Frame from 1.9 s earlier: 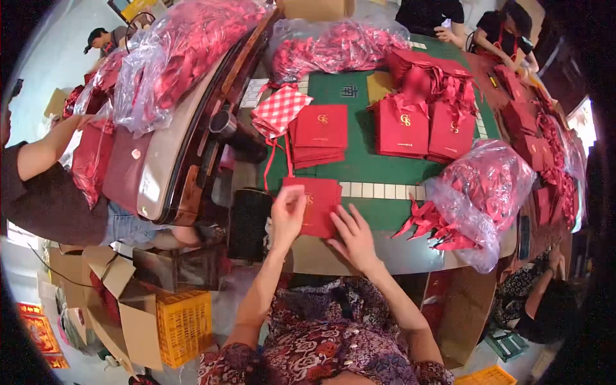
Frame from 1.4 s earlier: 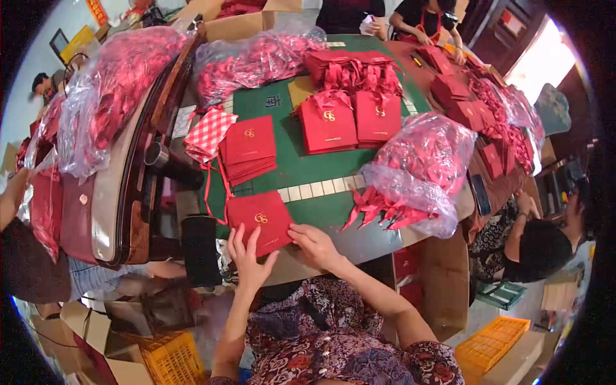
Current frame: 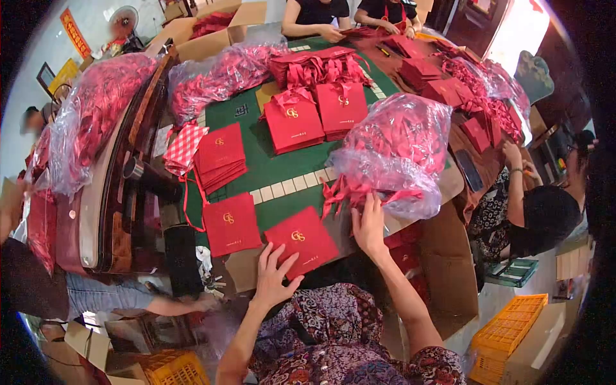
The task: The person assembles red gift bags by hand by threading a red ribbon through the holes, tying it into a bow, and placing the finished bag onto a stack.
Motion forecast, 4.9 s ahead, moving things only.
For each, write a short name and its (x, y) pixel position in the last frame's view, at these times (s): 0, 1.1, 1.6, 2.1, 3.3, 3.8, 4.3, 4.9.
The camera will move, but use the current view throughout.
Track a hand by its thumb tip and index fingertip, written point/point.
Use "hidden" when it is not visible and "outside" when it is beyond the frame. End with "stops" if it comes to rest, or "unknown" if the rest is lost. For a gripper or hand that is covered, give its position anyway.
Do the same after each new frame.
red gift bag with gold logo: (301, 242) (301, 242) (301, 242) (301, 242) (304, 253) (303, 254) (300, 258) (293, 257)
red ribbon: hidden (370, 214) (371, 213) (373, 210) (378, 230) (369, 227) (366, 226) (362, 231)
left hand: (301, 278)/(298, 254) (65, 360)/(73, 367) outside (221, 237)/(227, 231) (304, 250)/(294, 226) (302, 246)/(299, 233) (306, 251)/(302, 239) (311, 256)/(310, 250)
right hand: (356, 210)/(370, 189) (359, 226)/(355, 219) (356, 233)/(354, 228) (347, 236)/(347, 228) (316, 237)/(320, 234) (313, 239)/(318, 237) (311, 247)/(315, 235) (317, 245)/(316, 242)

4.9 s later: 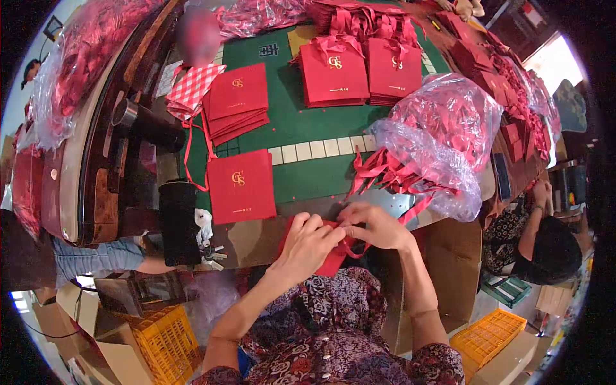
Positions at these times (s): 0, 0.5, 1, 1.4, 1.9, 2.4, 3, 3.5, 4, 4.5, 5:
red gift bag with gold logo: (320, 246) (327, 250) (333, 253) (323, 238) (308, 234) (308, 234) (308, 234) (308, 234) (308, 234) (308, 234) (306, 246)
red ribbon: (399, 223) (396, 226) (362, 250) (348, 223) (346, 212) (329, 212) (335, 223) (325, 225) (324, 227) (319, 226) (325, 229)
left hand: (336, 243)/(337, 236) (337, 238)/(333, 231) (337, 246)/(333, 237) (327, 225)/(318, 215) (344, 242)/(342, 225) (331, 238)/(334, 218) (326, 233)/(324, 225) (330, 255)/(325, 236) (321, 253)/(320, 242) (309, 249)/(313, 236) (301, 256)/(282, 231)
right hand: (344, 229)/(343, 226) (342, 224)/(338, 226) (349, 205)/(347, 210) (366, 229)/(364, 226) (359, 220)/(350, 210) (347, 239)/(339, 228) (350, 229)/(337, 221) (338, 244)/(334, 227) (338, 249)/(334, 232) (319, 250)/(323, 238) (318, 255)/(321, 251)

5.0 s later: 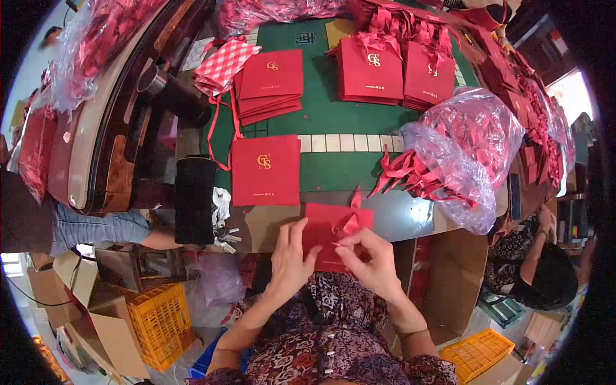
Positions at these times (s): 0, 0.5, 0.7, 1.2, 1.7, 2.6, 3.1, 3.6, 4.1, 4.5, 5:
red gift bag with gold logo: (335, 238) (340, 240) (340, 241) (340, 243) (345, 240) (347, 246) (348, 246) (346, 251) (355, 250) (358, 252) (364, 242)
red ribbon: (350, 223) (353, 215) (353, 215) (353, 215) (353, 211) (350, 247) (342, 249) (343, 253) (350, 252) (352, 254) (360, 239)
left hand: (319, 247)/(303, 220) (322, 228)/(320, 207) (323, 228)/(321, 210) (320, 225)/(321, 217) (326, 224)/(325, 217) (336, 232)/(338, 228) (332, 222)/(328, 218) (338, 207)/(330, 202) (345, 210)/(340, 206) (349, 213)/(347, 209) (335, 253)/(332, 214)
right hand: (340, 249)/(344, 244) (334, 227)/(341, 225) (333, 227)/(341, 225) (334, 228)/(341, 228) (334, 228)/(340, 222) (343, 221)/(340, 221) (340, 193)/(341, 195) (357, 204)/(368, 204) (358, 204)/(357, 196) (360, 208)/(357, 204) (384, 189)/(379, 190)

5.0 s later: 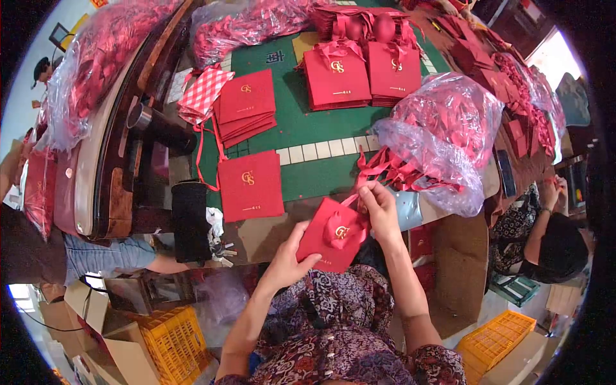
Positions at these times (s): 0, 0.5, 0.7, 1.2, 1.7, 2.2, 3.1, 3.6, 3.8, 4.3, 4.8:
red gift bag with gold logo: (332, 236) (307, 252) (284, 223) (321, 237) (326, 239) (329, 240) (329, 242) (329, 244) (325, 243) (324, 242) (322, 230)
red ribbon: (340, 237) (335, 202) (302, 173) (319, 178) stops
red ribbon: hidden hidden hidden (372, 177) (372, 193) (377, 196) (372, 198) (372, 192) (373, 193) (353, 231) (348, 219)
left hand: (321, 254)/(313, 218) (288, 271)/(271, 240) (266, 247)/(248, 230) (344, 275)/(354, 253) (332, 230)/(330, 204) (331, 227)/(329, 214) (328, 227)/(330, 218) (332, 229)/(331, 221) (336, 232)/(335, 227) (339, 237)/(339, 235) (331, 207)/(326, 200)
right hand: (361, 187)/(357, 189) (368, 179)/(362, 174) (365, 192)/(362, 182) (365, 198)/(367, 194) (357, 227)/(360, 221) (343, 224)/(348, 222) (339, 225)/(343, 219) (342, 218)/(342, 215) (345, 220)/(345, 217) (343, 203)/(342, 203) (360, 224)/(361, 219)

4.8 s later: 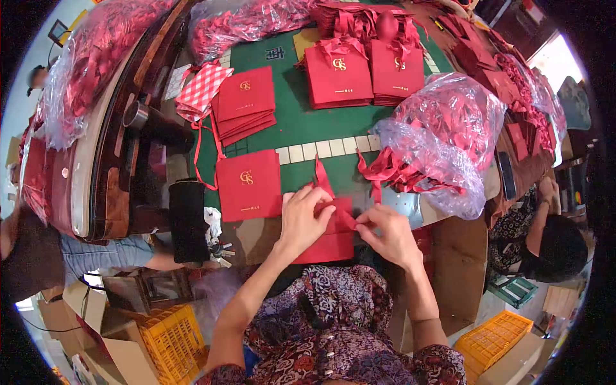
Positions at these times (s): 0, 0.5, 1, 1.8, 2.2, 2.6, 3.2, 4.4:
red gift bag with gold logo: (322, 231) (315, 231) (315, 231) (315, 230) (316, 231) (317, 233) (321, 235) (327, 249)
red ribbon: (348, 220) (334, 216) (314, 219) (326, 214) (313, 205) (318, 207) (317, 208) (322, 219)
left hand: (332, 208)/(327, 201) (345, 243)/(346, 232) (306, 241)/(316, 238) (292, 216)/(286, 195) (297, 214)/(295, 203) (299, 215)/(299, 211) (308, 220)/(302, 212) (309, 217)/(303, 213)
right hand: (361, 225)/(362, 221) (328, 205)/(331, 201) (325, 244)/(325, 235) (318, 246)/(327, 237) (311, 216)/(316, 212) (309, 218)/(313, 217) (317, 221)/(317, 214) (331, 201)/(334, 199)

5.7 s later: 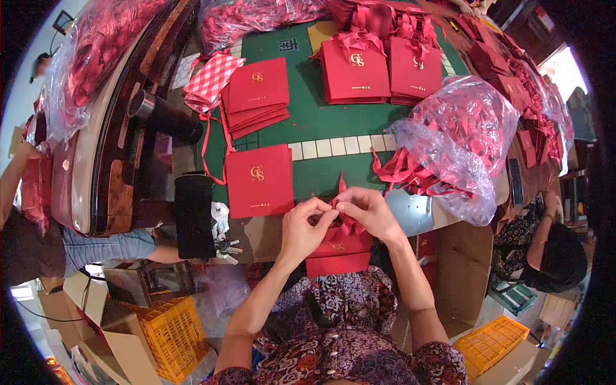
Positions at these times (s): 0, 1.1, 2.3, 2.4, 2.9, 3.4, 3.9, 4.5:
red gift bag with gold logo: (339, 250) (333, 257) (316, 184) (316, 185) (316, 184) (316, 185) (318, 178) (281, 85)
red ribbon: (342, 186) (350, 196) (312, 120) (312, 120) (313, 123) (314, 124) (310, 123) hidden
red ribbon: (342, 223) (353, 203) (300, 142) (300, 142) (301, 141) (301, 141) (300, 139) (275, 59)
stack of flat red gift bags: (257, 95) (257, 95) (257, 95) (257, 95) (261, 96) (262, 98) (263, 87) (189, 163)
left hand: (334, 211)/(327, 211) (329, 257)/(314, 225) (250, 97)/(215, 102) (251, 99)/(216, 106) (249, 104)/(223, 102) (242, 107)/(228, 101) (253, 86)/(237, 78) (171, 181)/(174, 165)
right hand: (339, 207)/(336, 203) (359, 169)/(355, 166) (342, 195)/(343, 182) (342, 195)/(344, 182) (341, 197)/(342, 186) (341, 196)/(344, 185) (345, 201)/(347, 182) (315, 95)/(311, 86)

